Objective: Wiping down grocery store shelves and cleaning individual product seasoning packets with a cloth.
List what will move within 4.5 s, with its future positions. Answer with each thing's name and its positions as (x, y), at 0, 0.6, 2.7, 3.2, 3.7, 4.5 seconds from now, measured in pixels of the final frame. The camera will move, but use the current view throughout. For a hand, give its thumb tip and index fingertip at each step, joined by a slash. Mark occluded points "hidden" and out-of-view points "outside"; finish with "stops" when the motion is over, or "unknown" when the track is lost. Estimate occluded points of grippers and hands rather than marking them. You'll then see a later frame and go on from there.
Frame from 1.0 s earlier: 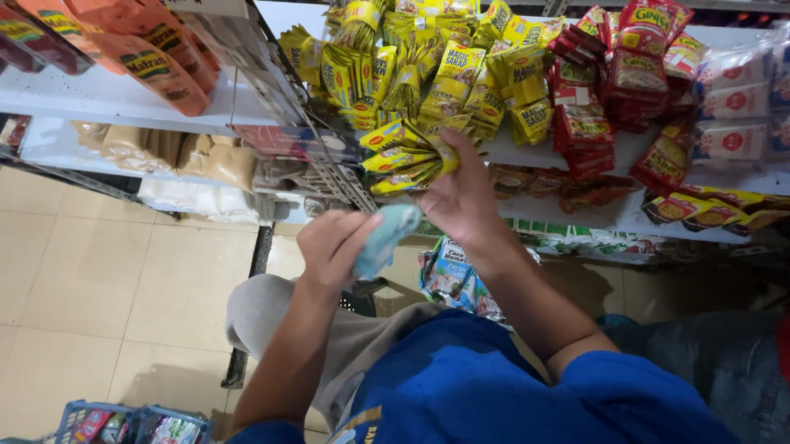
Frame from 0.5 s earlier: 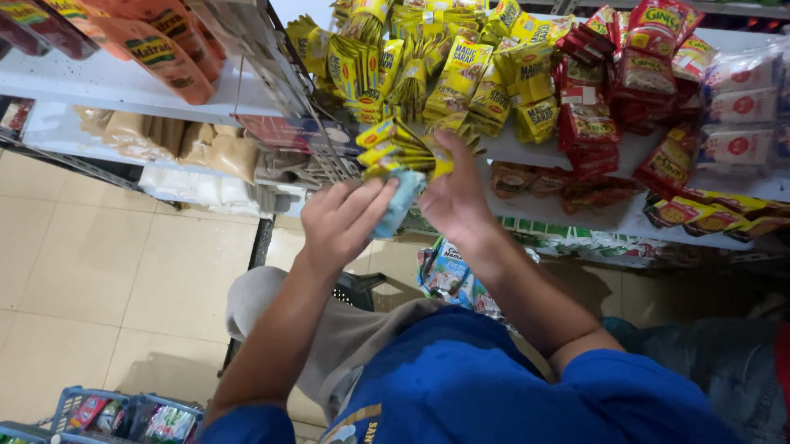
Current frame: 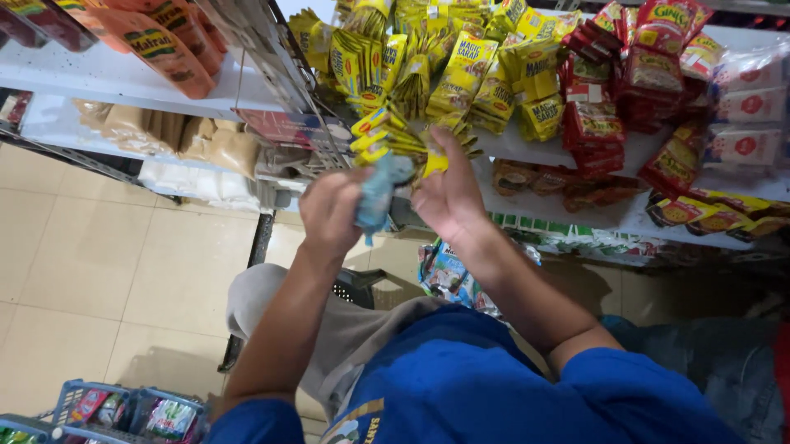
light blue cloth: (379, 192) (375, 212) hidden hidden (312, 234) (339, 239)
bundle of yellow seasoning packets: (400, 142) (398, 148) outside outside outside hidden
left hand: (364, 189)/(366, 180) (373, 222)/(375, 199) unknown
right hand: (435, 128)/(408, 139) (436, 129)/(398, 138) outside outside outside (372, 152)/(369, 144)

